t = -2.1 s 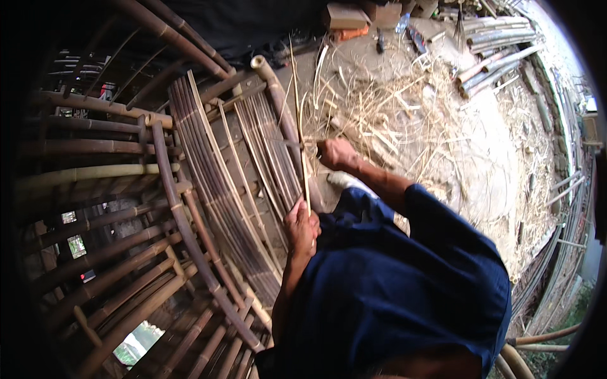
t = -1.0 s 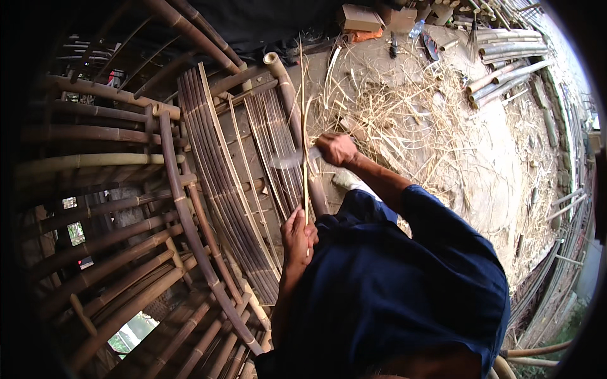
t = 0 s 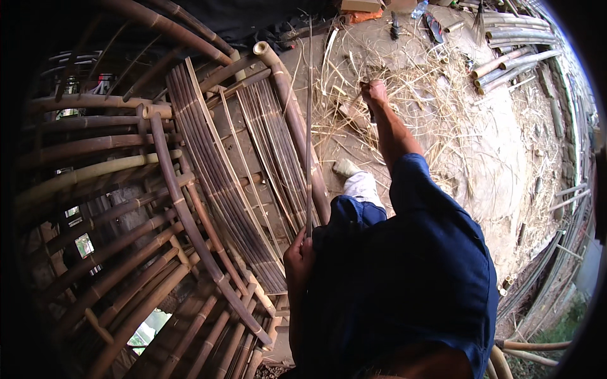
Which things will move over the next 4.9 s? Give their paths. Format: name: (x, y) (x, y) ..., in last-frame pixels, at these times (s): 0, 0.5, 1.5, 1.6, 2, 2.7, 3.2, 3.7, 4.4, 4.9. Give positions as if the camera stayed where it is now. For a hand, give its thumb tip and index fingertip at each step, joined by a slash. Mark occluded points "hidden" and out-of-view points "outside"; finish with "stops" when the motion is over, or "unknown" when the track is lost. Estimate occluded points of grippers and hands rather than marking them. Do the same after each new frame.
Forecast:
large knife with dark handle: (366, 93) (319, 90) (327, 113) (326, 110) (314, 132) (324, 133) (314, 162) (317, 188) (338, 200) (345, 152)
long thin bamboo strip: (309, 152) (312, 136) (316, 140) (315, 141) (310, 151) (313, 150) (309, 162) (307, 180) (334, 195) (328, 179)
left hand: (307, 240)/(305, 228) (312, 224)/(309, 218) (306, 224)/(309, 216) (310, 221)/(313, 212) (306, 227)/(308, 222) (308, 229)/(309, 222) (305, 232)/(307, 223) (305, 234)/(305, 224) (335, 238)/(331, 223) (331, 234)/(324, 218)
right hand: (357, 85)/(364, 93) (320, 89)/(328, 103) (329, 110)/(336, 125) (329, 113)/(336, 126) (320, 128)/(327, 140) (326, 132)/(336, 145) (319, 154)/(328, 164) (324, 184)/(336, 196) (345, 215)/(349, 211) (352, 170)/(356, 169)

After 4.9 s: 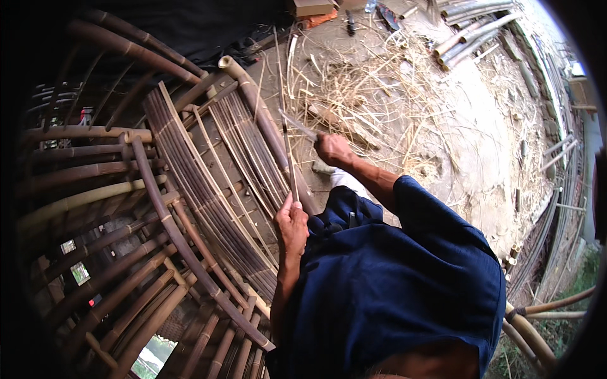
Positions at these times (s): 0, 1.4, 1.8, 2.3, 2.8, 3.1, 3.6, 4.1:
large knife with dark handle: (307, 132) (215, 214) (302, 247) (283, 229) (293, 235) (294, 240) (285, 245) (292, 236)
long thin bamboo strip: (288, 152) (152, 264) (294, 333) (299, 289) (305, 286) (307, 288) (312, 278) (309, 287)
left hand: (299, 204)/(292, 193) (224, 372)/(214, 353) (296, 361)/(287, 351) (310, 305)/(311, 303) (312, 301)/(312, 299) (314, 303)/(315, 300) (321, 292)/(319, 292) (317, 294)/(314, 295)
right hand: (316, 148)/(321, 147) (219, 271)/(207, 262) (291, 275)/(289, 278) (270, 254)/(270, 253) (283, 257)/(282, 257) (284, 261)/(284, 260) (287, 263)/(281, 262) (292, 252)/(286, 252)

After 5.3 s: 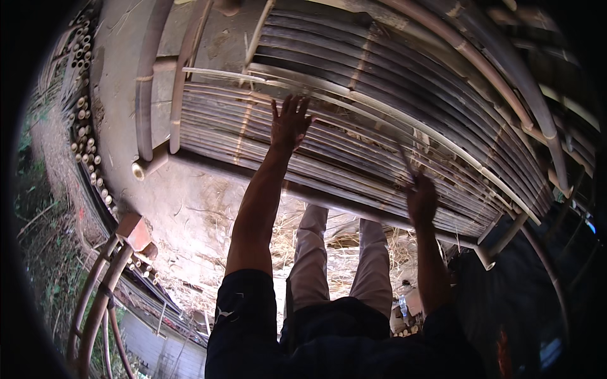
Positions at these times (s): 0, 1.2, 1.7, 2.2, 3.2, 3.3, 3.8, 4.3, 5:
large knife with dark handle: (410, 169) (391, 178) stops
dark bamboo slat: (341, 125) (467, 158) (471, 180) (470, 179) (470, 172) (470, 172) (453, 156) (430, 148) (378, 134)
left hand: (317, 115)/(310, 98) (441, 138)/(445, 128) (454, 169)/(446, 161) (459, 177)/(450, 169) (455, 161)/(443, 154) (453, 161)/(441, 154) (435, 141)/(428, 126) (402, 127)/(394, 120) (384, 134)/(375, 126)
right hand: (408, 185)/(419, 172) (498, 183)/(498, 194) (499, 199)/(504, 204) (497, 197)/(499, 199) (502, 192)/(507, 196) (503, 193)/(507, 197) (488, 178)/(494, 173) (476, 174)/(483, 167) (424, 188)/(438, 177)

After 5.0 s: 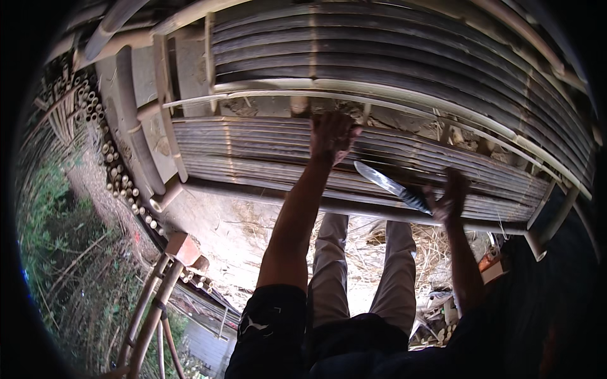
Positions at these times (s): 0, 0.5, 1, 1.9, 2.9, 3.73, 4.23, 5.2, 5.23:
large knife with dark handle: (395, 188) (391, 185) (401, 277) (442, 351) outside outside outside outside outside
long thin bamboo strip: (360, 99) (360, 99) (431, 102) (423, 368) outside outside outside outside outside
left hand: (358, 130)/(347, 122) (315, 115)/(313, 93) (336, 85)/(340, 72) outside outside outside outside outside outside
right hand: (430, 185)/(447, 168) (393, 207)/(405, 190) (393, 301)/(401, 304) outside outside outside outside outside outside

